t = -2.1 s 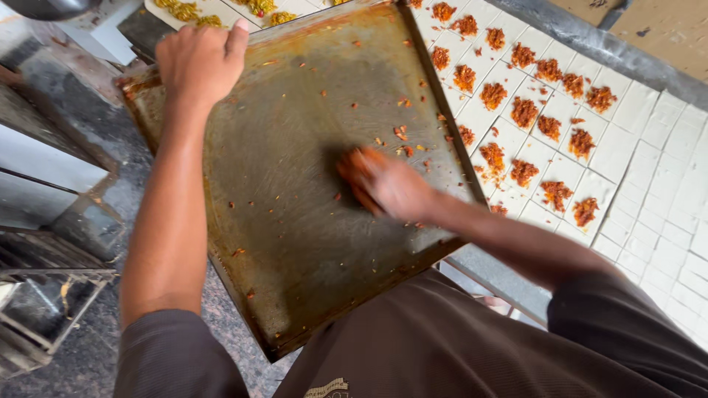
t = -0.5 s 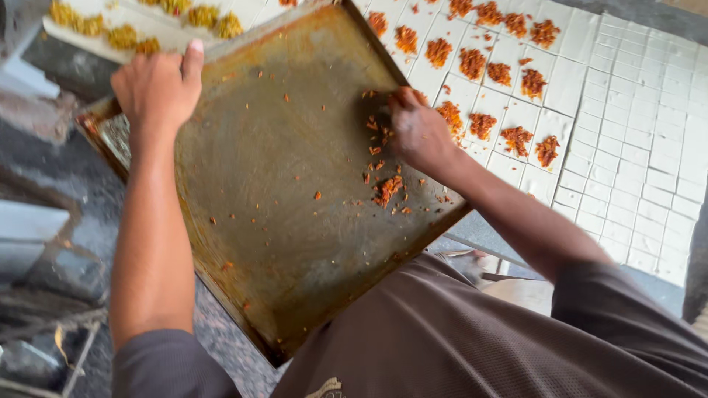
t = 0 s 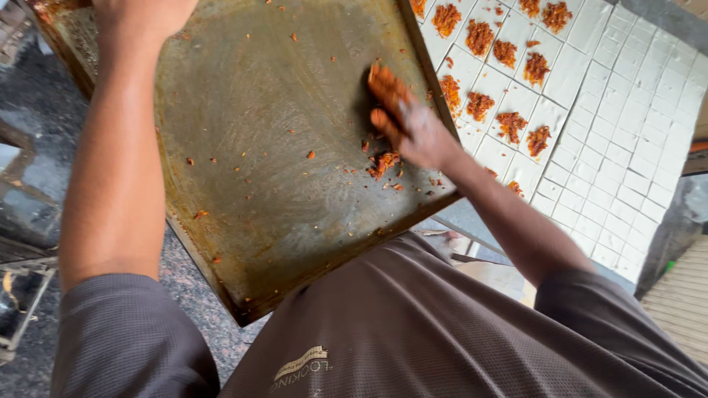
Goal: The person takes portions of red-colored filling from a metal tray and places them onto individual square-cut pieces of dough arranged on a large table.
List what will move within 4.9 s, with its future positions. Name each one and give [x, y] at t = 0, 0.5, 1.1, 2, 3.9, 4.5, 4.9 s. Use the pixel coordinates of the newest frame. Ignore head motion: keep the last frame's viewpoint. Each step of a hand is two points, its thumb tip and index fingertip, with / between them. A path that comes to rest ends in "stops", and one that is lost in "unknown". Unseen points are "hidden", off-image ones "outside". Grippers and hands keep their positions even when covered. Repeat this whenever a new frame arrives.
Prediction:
metal baking tray: [276, 121] [271, 117] [279, 117] [266, 105] [310, 136] [172, 123] outside
handful of red filling: [384, 88] [399, 155] [424, 177] [552, 66] [330, 153] [274, 55] outside
right hand: [373, 118]/[372, 80] [396, 180]/[374, 158] [419, 202]/[409, 176] [531, 61]/[542, 63] [340, 175]/[321, 163] [289, 44]/[271, 47] outside

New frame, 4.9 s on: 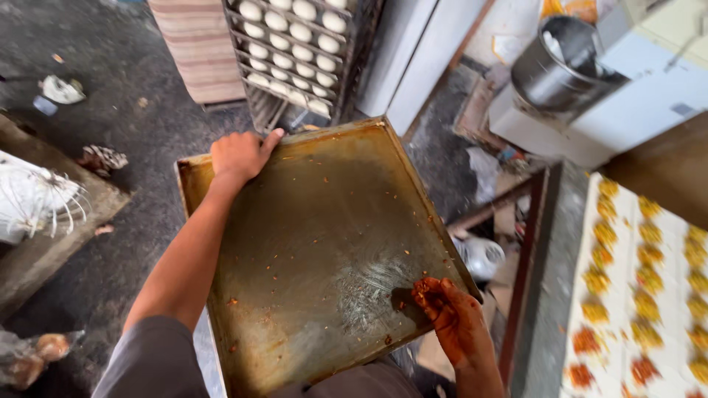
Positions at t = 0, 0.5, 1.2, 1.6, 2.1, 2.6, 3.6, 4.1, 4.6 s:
metal baking tray: [323, 256] [289, 201] [276, 85] hidden hidden hidden hidden hidden hidden
handful of red filling: [426, 291] [401, 219] [422, 252] [444, 262] outside outside outside outside outside
left hand: [282, 135]/[259, 154] [240, 88]/[208, 107] [172, 54]/[159, 80] unknown
right hand: [452, 285]/[440, 281] [424, 211]/[404, 214] [451, 253]/[429, 249] [472, 257]/[452, 258] outside outside outside outside outside

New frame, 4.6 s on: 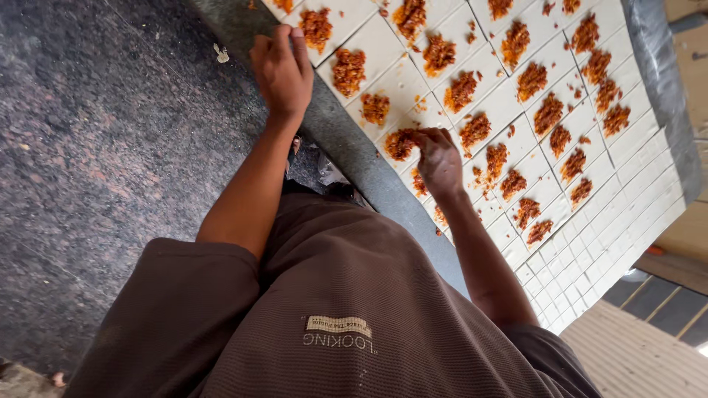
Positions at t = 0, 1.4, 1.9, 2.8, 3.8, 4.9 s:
handful of red filling: [409, 138] [364, 87] [408, 55] [399, 52] [348, 2] [564, 198]
left hand: [297, 34]/[291, 35] [293, 38]/[286, 35] [293, 41]/[286, 39] [295, 36]/[287, 36] [302, 29]/[298, 30] [326, 28]/[307, 35]
right hand: [423, 140]/[411, 135] [362, 97]/[351, 88] [404, 60]/[400, 48] [396, 65]/[387, 56] [342, 12]/[338, 6] [583, 203]/[576, 189]

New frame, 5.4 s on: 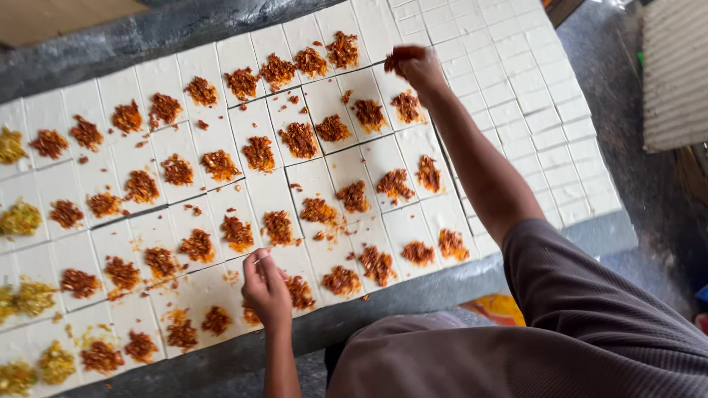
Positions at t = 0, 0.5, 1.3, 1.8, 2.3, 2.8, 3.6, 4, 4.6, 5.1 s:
handful of red filling: [397, 61] [382, 55] [364, 54] [390, 55] [395, 102] [341, 89] [286, 97] [322, 131] [316, 134] [294, 130]
left hand: [265, 256]/[268, 250] [291, 235]/[294, 233] [295, 224]/[299, 223] [295, 225]/[299, 224] [313, 231]/[313, 229] [320, 240]/[321, 236] [268, 248]/[273, 244] [241, 274]/[249, 270] [261, 265]/[268, 259] [252, 294]/[259, 287]
right hand: [402, 62]/[393, 51] [390, 55]/[379, 62] [371, 49]/[363, 54] [403, 60]/[397, 69] [387, 118]/[388, 103] [334, 98]/[332, 97] [292, 107]/[282, 98] [321, 137]/[316, 134] [325, 130]/[313, 135] [296, 139]/[288, 136]

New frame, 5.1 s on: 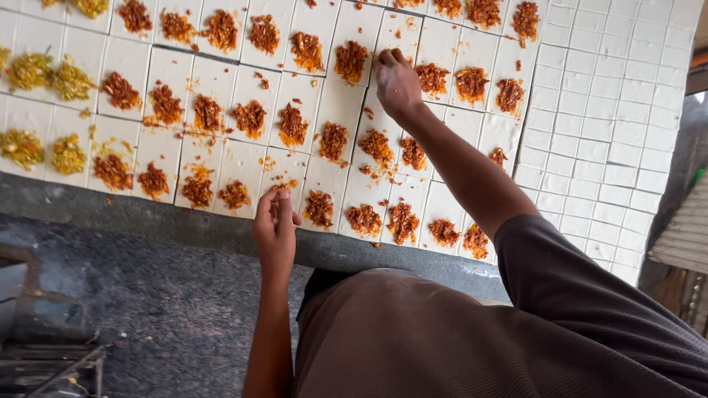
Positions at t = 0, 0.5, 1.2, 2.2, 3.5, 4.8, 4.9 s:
handful of red filling: [386, 59] [385, 86] [342, 7] [364, 6] [294, 68] [278, 8] [268, 9]
left hand: [286, 196]/[291, 193] [301, 194]/[304, 191] [257, 160]/[263, 160] [233, 107]/[238, 108] [181, 127]/[193, 129] [167, 92]/[176, 93] [163, 93]/[172, 93]
right hand: [384, 69]/[377, 62] [386, 92]/[377, 91] [333, 15]/[330, 18] [372, 10]/[358, 8] [301, 67]/[288, 60] [281, 18]/[269, 11] [278, 19]/[271, 11]

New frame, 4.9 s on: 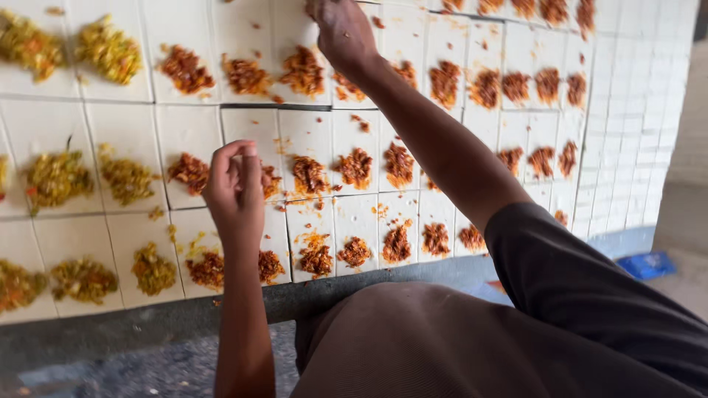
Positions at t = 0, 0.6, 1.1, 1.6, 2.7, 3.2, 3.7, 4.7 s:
handful of red filling: [317, 9] [516, 112] [477, 132] [557, 136] [534, 229] [522, 244] hidden hidden
left hand: [256, 156]/[259, 150] [273, 184]/[273, 179] [344, 227]/[342, 221] [381, 231]/[373, 225] [448, 258]/[439, 250] [436, 282]/[425, 274] [431, 280]/[420, 272] [359, 259]/[351, 257]
right hand: [331, 22]/[320, 11] [534, 103]/[524, 95] [480, 130]/[479, 120] [557, 128]/[555, 120] [525, 236]/[527, 226] [511, 262]/[514, 245] [462, 263]/[462, 261] [464, 199]/[462, 193]

